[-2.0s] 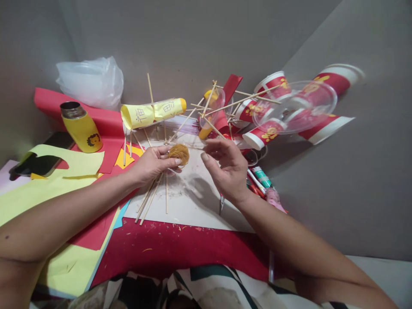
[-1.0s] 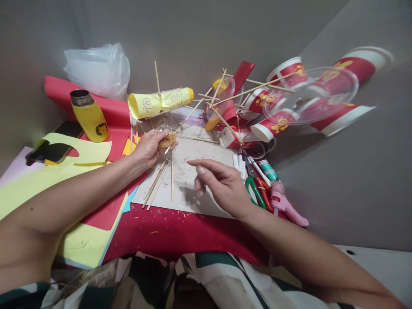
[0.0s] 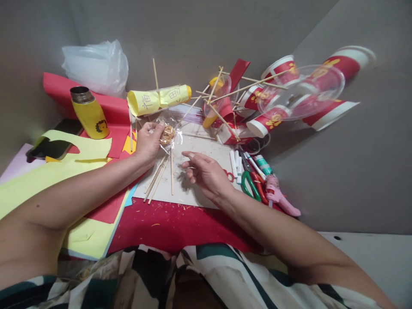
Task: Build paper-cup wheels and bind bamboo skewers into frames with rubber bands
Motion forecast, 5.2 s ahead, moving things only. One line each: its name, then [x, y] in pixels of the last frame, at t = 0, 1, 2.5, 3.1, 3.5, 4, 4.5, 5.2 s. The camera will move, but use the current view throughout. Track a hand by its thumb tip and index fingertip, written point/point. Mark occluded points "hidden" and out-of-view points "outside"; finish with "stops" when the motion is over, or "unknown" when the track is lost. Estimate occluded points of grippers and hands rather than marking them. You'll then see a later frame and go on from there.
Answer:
clear plastic bag of rubber bands: [168, 136] [182, 144] [182, 147] [183, 154] [182, 151] [182, 156] [183, 158] [185, 158]
left hand: [165, 121]/[160, 128] [176, 135]/[173, 131] [177, 132]/[173, 135] [185, 139]/[179, 142] [184, 136]/[177, 140] [185, 139]/[180, 145] [183, 141]/[181, 149] [188, 146]/[181, 149]
right hand: [185, 153]/[184, 153] [201, 143]/[204, 152] [199, 152]/[200, 148] [200, 144]/[205, 151] [198, 148]/[197, 145] [196, 149]/[210, 148] [190, 156]/[189, 149] [194, 151]/[195, 152]

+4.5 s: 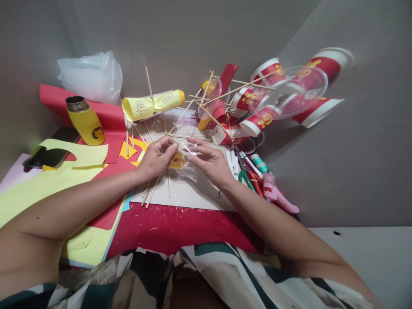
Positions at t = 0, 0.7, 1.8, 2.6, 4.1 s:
small bunch of rubber bands: hidden hidden [206, 147] [192, 165] [192, 165]
left hand: [178, 145]/[176, 152] [183, 149]/[176, 152] [179, 152]/[175, 148] [175, 149]/[172, 143] [178, 157]/[180, 151]
right hand: [184, 158]/[183, 152] [188, 153]/[190, 154] [209, 141]/[212, 144] [202, 153]/[201, 152] [186, 163]/[191, 164]

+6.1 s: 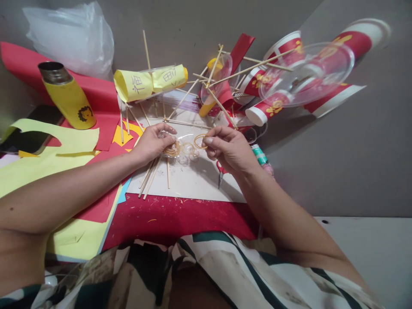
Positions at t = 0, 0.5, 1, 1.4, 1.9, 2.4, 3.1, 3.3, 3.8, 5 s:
clear plastic bag of rubber bands: [176, 149] [179, 156] [179, 156] [179, 156] [179, 156] [179, 156] [179, 156] [176, 153] [174, 150] [154, 121]
single tan rubber band: [200, 141] [190, 147] [190, 149] [185, 146] [182, 135] [185, 154] [173, 167] stops
left hand: [176, 140]/[175, 135] [185, 138]/[183, 130] [191, 148]/[187, 143] [184, 143]/[180, 143] [179, 136]/[175, 136] [183, 151]/[183, 153] [172, 137]/[173, 128] [170, 145]/[167, 141] [167, 136]/[168, 137] [157, 121]/[158, 119]
right hand: [202, 141]/[208, 139] [190, 145]/[196, 145] [191, 147]/[194, 145] [184, 160]/[187, 145] [202, 153]/[203, 150] [189, 156]/[188, 155] [204, 143]/[209, 146] [196, 151]/[201, 154] [193, 152]/[195, 152] [210, 117]/[204, 115]

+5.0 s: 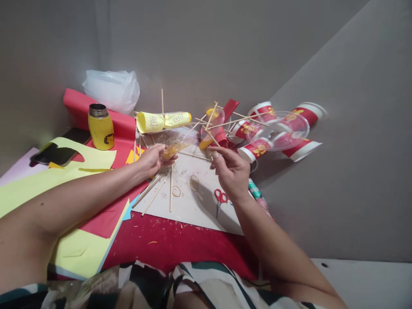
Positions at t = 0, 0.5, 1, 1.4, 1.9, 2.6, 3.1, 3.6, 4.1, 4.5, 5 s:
clear plastic bag of rubber bands: [172, 151] [173, 157] [180, 165] [177, 162] [178, 163] [182, 168] [178, 162] [182, 168] [183, 172] [184, 171] [185, 174]
left hand: [168, 149]/[169, 148] [167, 149]/[168, 149] [180, 158]/[181, 159] [177, 156]/[177, 156] [179, 157]/[178, 157] [188, 164]/[183, 162] [180, 160]/[178, 158] [185, 163]/[181, 162] [191, 172]/[186, 170] [189, 169]/[183, 167] [188, 171]/[184, 169]
right hand: [211, 152]/[207, 150] [195, 162]/[192, 152] [189, 170]/[183, 168] [205, 163]/[204, 153] [195, 169]/[192, 162] [186, 175]/[180, 167] [201, 164]/[199, 155] [192, 166]/[190, 164] [184, 172]/[192, 175] [197, 166]/[194, 168] [190, 170]/[192, 175]

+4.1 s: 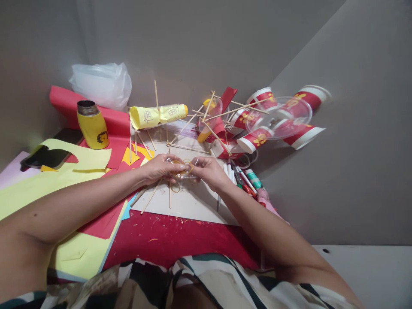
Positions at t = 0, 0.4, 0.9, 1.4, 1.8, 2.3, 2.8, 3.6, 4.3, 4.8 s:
clear plastic bag of rubber bands: [180, 168] [181, 167] [182, 170] [187, 170] [189, 165] [268, 148] [259, 166] [250, 166] stops
left hand: [189, 167]/[184, 166] [186, 164]/[180, 163] [186, 166]/[182, 164] [185, 167]/[181, 164] [182, 157]/[180, 163] [181, 167]/[178, 171] [181, 169]/[178, 172] [181, 168]/[179, 172] [171, 160]/[166, 164] [167, 167]/[163, 168]
right hand: [182, 168]/[190, 171] [195, 161]/[191, 163] [187, 166]/[191, 170] [187, 169]/[191, 172] [200, 165]/[203, 168] [278, 154]/[284, 154] [268, 167]/[269, 167] [272, 159]/[276, 155] [185, 184]/[184, 183] [186, 184]/[185, 188]

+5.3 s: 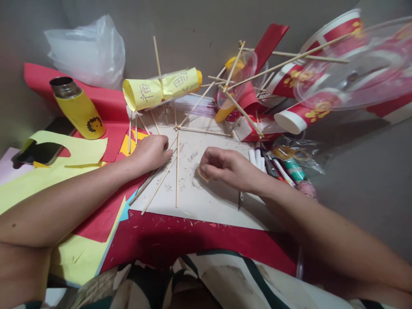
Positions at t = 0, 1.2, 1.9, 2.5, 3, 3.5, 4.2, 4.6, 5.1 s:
small bunch of rubber bands: [203, 173] hidden [211, 165] [211, 167] [209, 164] [202, 165] [204, 145] [195, 140] [194, 142]
bamboo skewer: [178, 173] [193, 173] [251, 197] [252, 191] [238, 183] [221, 184] [176, 179] [152, 185] [155, 187]
bamboo skewer: [148, 180] [152, 161] [167, 175] [156, 172] [157, 171] [155, 174] [151, 174] [146, 180] [147, 182]
left hand: [168, 151]/[165, 152] [171, 146]/[176, 142] [180, 167]/[192, 156] [195, 140]/[194, 151] [193, 139]/[190, 147] [192, 143]/[188, 148] [177, 134]/[180, 135] [185, 138]/[186, 140] [192, 147]/[192, 144]
right hand: [200, 169]/[204, 171] [188, 144]/[193, 150] [203, 158]/[207, 163] [202, 158]/[213, 164] [201, 157]/[208, 161] [195, 155]/[202, 162] [195, 136]/[194, 139] [195, 137]/[193, 132] [189, 139]/[188, 127]

